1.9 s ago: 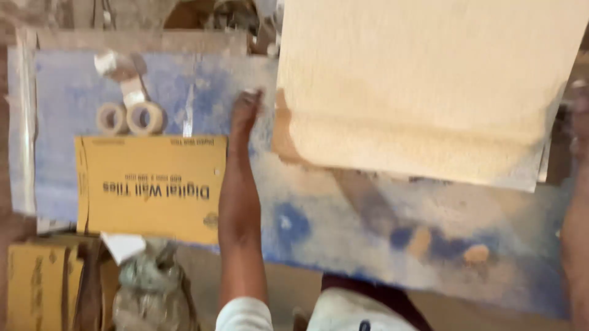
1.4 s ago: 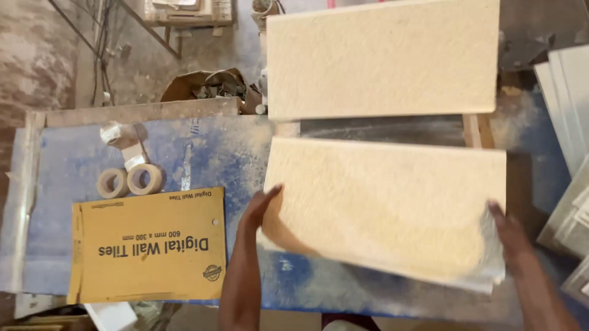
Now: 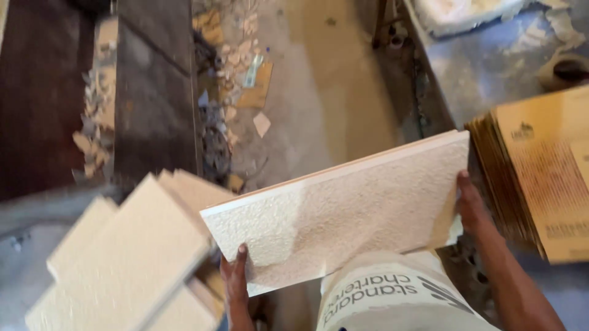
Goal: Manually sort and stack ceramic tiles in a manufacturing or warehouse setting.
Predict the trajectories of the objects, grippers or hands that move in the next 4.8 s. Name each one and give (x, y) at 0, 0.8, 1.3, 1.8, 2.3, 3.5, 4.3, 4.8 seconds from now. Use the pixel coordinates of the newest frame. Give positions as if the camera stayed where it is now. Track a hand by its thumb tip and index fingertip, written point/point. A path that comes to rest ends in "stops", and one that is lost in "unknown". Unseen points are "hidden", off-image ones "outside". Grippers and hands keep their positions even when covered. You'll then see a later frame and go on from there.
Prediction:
stack of cream ceramic tiles: (342, 211) (427, 37) (445, 45) outside (496, 28) stops
left hand: (244, 246)/(233, 239) outside outside outside (415, 91)/(419, 94) outside outside outside
right hand: (461, 174)/(444, 174) (532, 34)/(519, 50) (504, 89)/(483, 107) (450, 112)/(451, 120) (353, 206)/(354, 204) outside outside outside

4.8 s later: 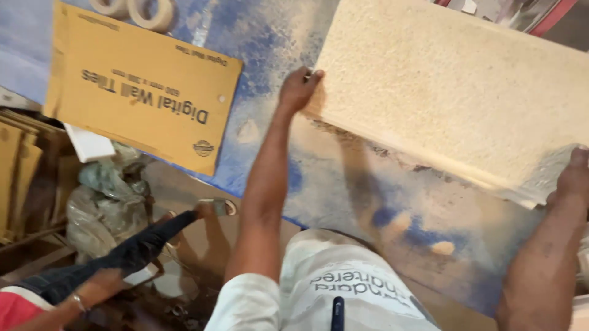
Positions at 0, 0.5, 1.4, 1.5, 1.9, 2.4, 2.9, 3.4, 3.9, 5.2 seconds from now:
stack of cream ceramic tiles: (456, 97) (452, 90) (355, 222) (352, 238) (375, 301) outside outside outside outside outside
left hand: (319, 74)/(307, 78) (333, 16)/(323, 33) (277, 174)/(271, 172) (281, 187)/(276, 181) (329, 256)/(326, 234) outside outside outside outside outside
right hand: (584, 153)/(572, 154) (588, 106)/(580, 114) (438, 280)/(439, 274) (441, 299)/(440, 289) outside outside outside outside outside unknown

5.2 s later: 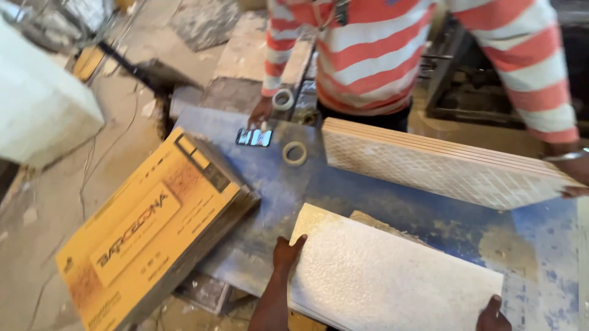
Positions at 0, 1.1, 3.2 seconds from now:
left hand: (308, 238)/(294, 242) outside unknown

